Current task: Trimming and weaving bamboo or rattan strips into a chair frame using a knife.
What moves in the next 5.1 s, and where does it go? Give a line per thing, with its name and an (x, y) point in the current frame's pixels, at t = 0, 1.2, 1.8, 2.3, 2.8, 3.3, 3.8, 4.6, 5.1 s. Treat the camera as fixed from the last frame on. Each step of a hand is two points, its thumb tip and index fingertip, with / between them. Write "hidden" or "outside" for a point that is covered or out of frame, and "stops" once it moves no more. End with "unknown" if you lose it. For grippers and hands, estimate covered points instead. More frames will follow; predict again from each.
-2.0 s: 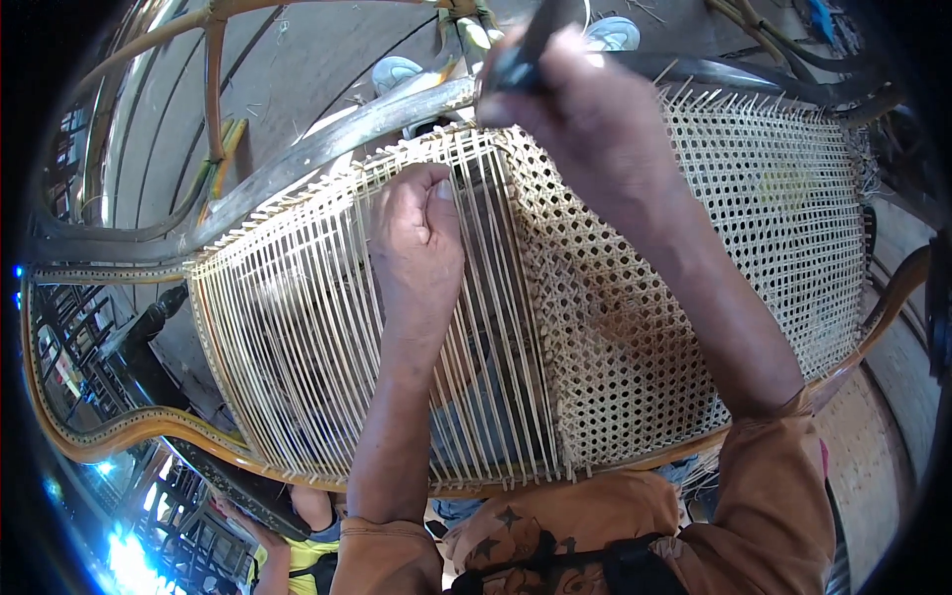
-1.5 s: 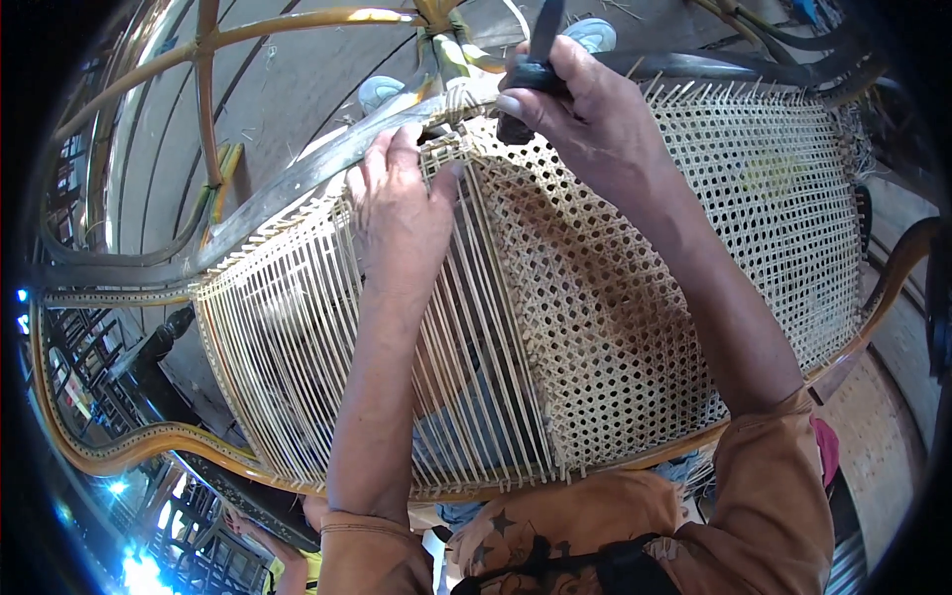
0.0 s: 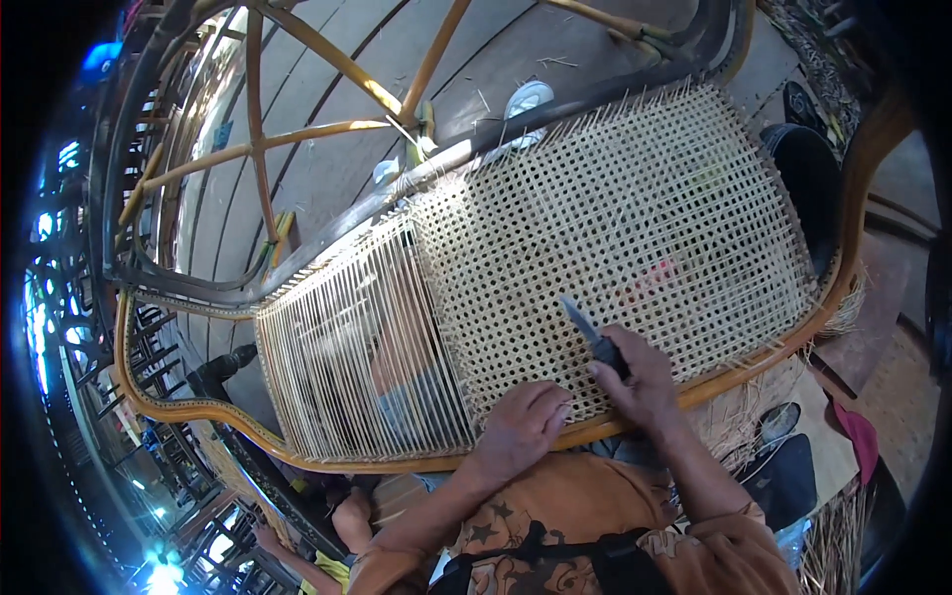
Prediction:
knife with black wrapped handle: (598, 339) (510, 436) (501, 430) (502, 426) (507, 431) (517, 434) (509, 435) (496, 420) (548, 417)
left hand: (563, 412)/(564, 393) (524, 414)/(525, 432) (516, 410)/(519, 425) (520, 407)/(519, 418) (524, 412)/(523, 422) (535, 413)/(532, 426) (525, 415)/(524, 429) (516, 408)/(513, 417) (555, 440)/(560, 403)
right hand: (593, 366)/(604, 334) (746, 444)/(749, 439) (737, 435)/(738, 432) (752, 421)/(756, 414) (741, 415)/(744, 413) (758, 427)/(763, 421) (736, 357)/(733, 357) (712, 422)/(707, 423) (738, 374)/(736, 368)

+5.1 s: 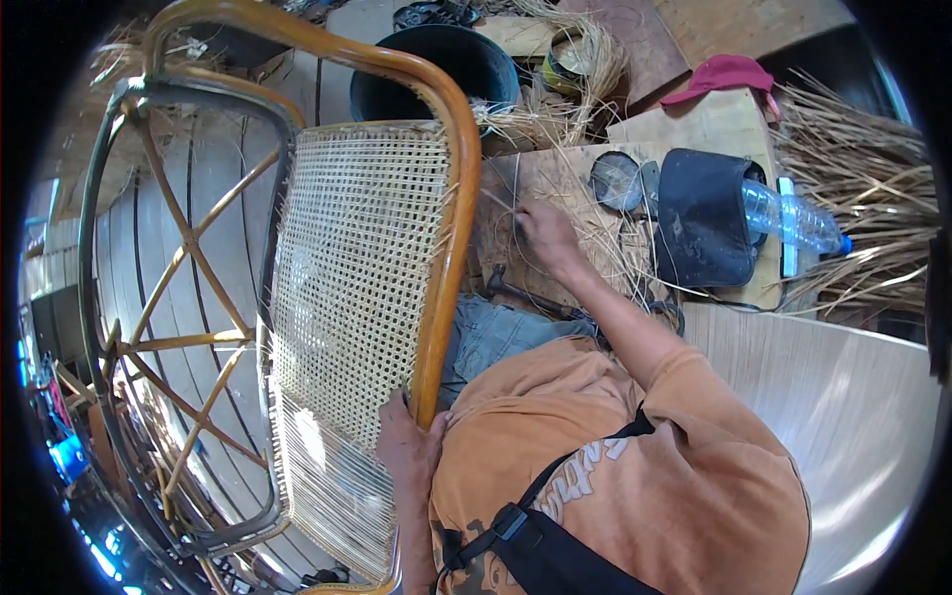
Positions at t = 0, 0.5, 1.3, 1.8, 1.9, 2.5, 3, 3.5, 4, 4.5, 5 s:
knife with black wrapped handle: (406, 409) (397, 405) (401, 400) (405, 399) (405, 397) (405, 398) (406, 427) (428, 498) (433, 505) (432, 508) (435, 513)
rattan chair frame with woven cane panel: (336, 405) (329, 408) (335, 411) (337, 410) (336, 410) (337, 413) (333, 433) (336, 408) stops
short rattan peg: hidden hidden hidden hidden hidden (630, 249) (465, 294) (291, 346) (287, 376) stops
left hand: (439, 417)/(399, 395) (431, 418)/(392, 396) (437, 416)/(394, 393) (441, 414)/(396, 390) (441, 414)/(396, 390) (440, 412)/(397, 389) (424, 420)/(403, 408) (429, 490)/(441, 488) (433, 495)/(449, 499) stops
right hand: (524, 215)/(523, 213) (480, 168)/(440, 164) (647, 263)/(645, 258) (634, 262)/(637, 255) (638, 261)/(642, 256) (631, 260)/(634, 259) (612, 207)/(606, 198) (290, 346)/(289, 346) (286, 376)/(289, 371) (297, 373)/(292, 378) (297, 367)/(292, 376)

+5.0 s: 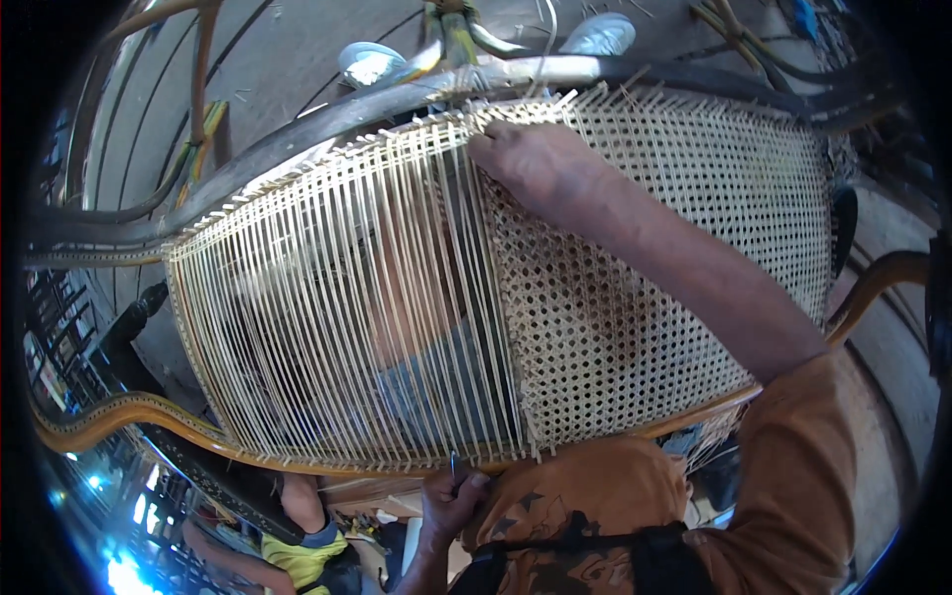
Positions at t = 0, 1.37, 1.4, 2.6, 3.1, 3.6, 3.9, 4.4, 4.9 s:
knife with black wrapped handle: (454, 480) (511, 155) (514, 153) (510, 178) (525, 170) (524, 163) (577, 318) (626, 421) (618, 410)
left hand: (482, 475)/(484, 485) (481, 169)/(469, 171) (479, 170)/(467, 172) (494, 231)/(469, 208) (499, 234)/(473, 215) (494, 235)/(468, 220) (601, 298)/(599, 282) (646, 416)/(635, 418) (639, 407)/(626, 403)
right hand: (518, 161)/(486, 151) (539, 195)/(557, 168) (537, 195)/(556, 170) (538, 214)/(555, 180) (550, 224)/(570, 197) (542, 212)/(567, 196) (578, 356)/(597, 300) (729, 434)/(727, 431) (699, 441)/(702, 438)

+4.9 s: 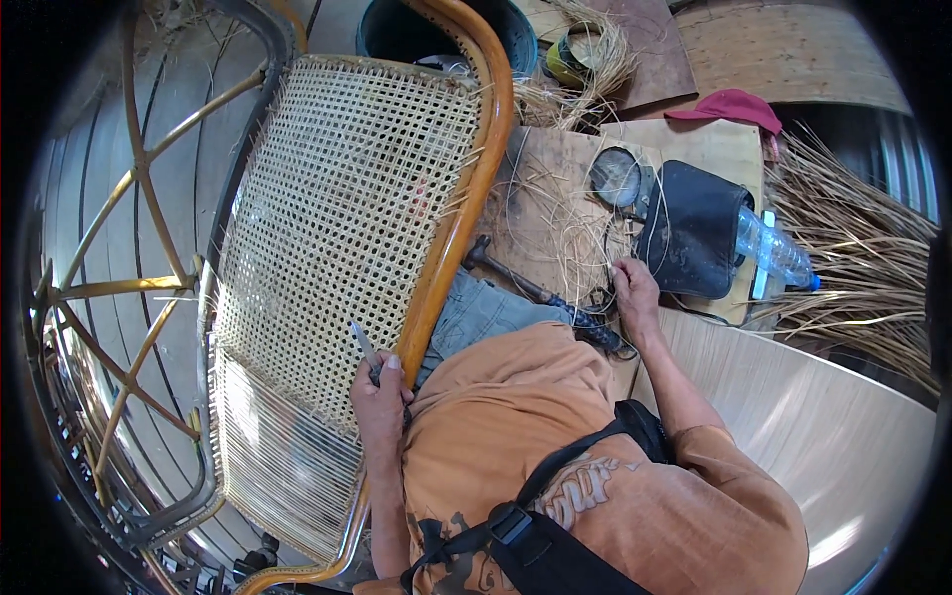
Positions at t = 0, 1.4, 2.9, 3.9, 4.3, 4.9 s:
knife with black wrapped handle: (378, 373) (379, 367) (365, 497) (369, 493) (369, 485) (370, 475)
rattan chair frame with woven cane panel: (297, 375) (293, 380) (310, 382) (300, 400) (299, 385) (301, 375)
hammer with wrapped grip: (547, 297) (547, 297) (547, 297) (547, 297) (547, 297) (560, 275)
long thin rattan strip: (607, 253) (568, 236) (492, 186) hidden hidden hidden
left hand: (391, 356)/(395, 359) (392, 354)/(397, 356) (370, 480)/(384, 486) (367, 475)/(381, 477) (369, 469)/(380, 470) (369, 461)/(376, 461)
right hand: (615, 272)/(615, 266) (566, 207)/(563, 207) (505, 194)/(502, 192) (589, 257)/(585, 258) (626, 321)/(625, 322) (596, 315)/(595, 300)

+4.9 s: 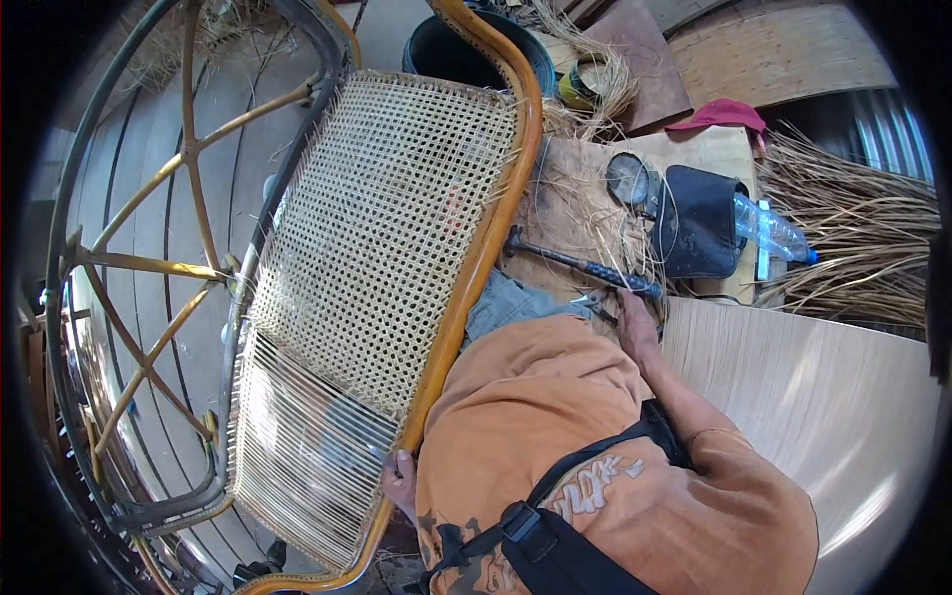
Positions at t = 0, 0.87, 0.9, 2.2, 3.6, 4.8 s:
knife with black wrapped handle: (397, 469) (257, 338) (252, 326) (241, 268) stops
black-handled scissors: (607, 306) (556, 314) (548, 305) (287, 214) (282, 228) (276, 224)
left hand: (397, 453)/(404, 454) (271, 334)/(277, 336) (260, 321)/(266, 323) (245, 269)/(256, 278) (258, 278)/(259, 269) (252, 264)/(255, 266)
right hand: (619, 308)/(617, 294) (593, 303)/(579, 294) (584, 308)/(568, 296) (297, 228)/(319, 194) (289, 242)/(305, 213) (281, 239)/(300, 209)

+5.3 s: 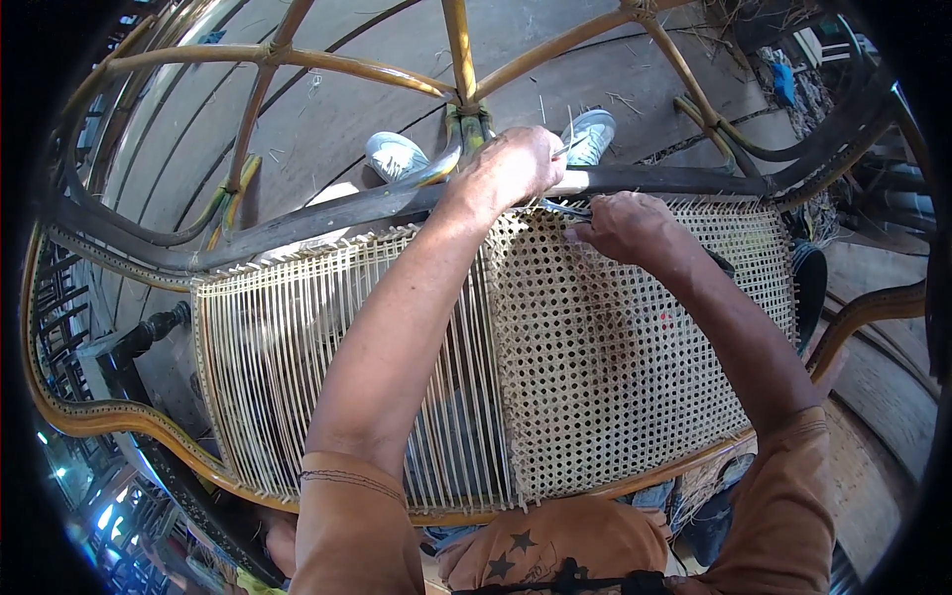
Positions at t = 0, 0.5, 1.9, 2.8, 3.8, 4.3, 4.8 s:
knife with black wrapped handle: (558, 155) (549, 152) (529, 147) (647, 278) (628, 472) (623, 472) (629, 480)
black-handled scissors: (591, 216) (589, 213) (627, 193) (670, 512) (665, 533) stops
thin rattan strip: hidden hidden hidden hidden (678, 492) (669, 502) (659, 500)
left hand: (556, 171)/(543, 175) (548, 166)/(542, 167) (564, 151)/(553, 151) (686, 217)/(674, 246) (652, 459)/(638, 460) (645, 462)/(635, 463) (650, 474)/(638, 473)
right hand: (574, 232)/(606, 231) (578, 226)/(603, 226) (596, 200)/(627, 210) (642, 513)/(653, 507) (676, 490)/(670, 501) (674, 498)/(670, 500) (654, 506)/(650, 502)

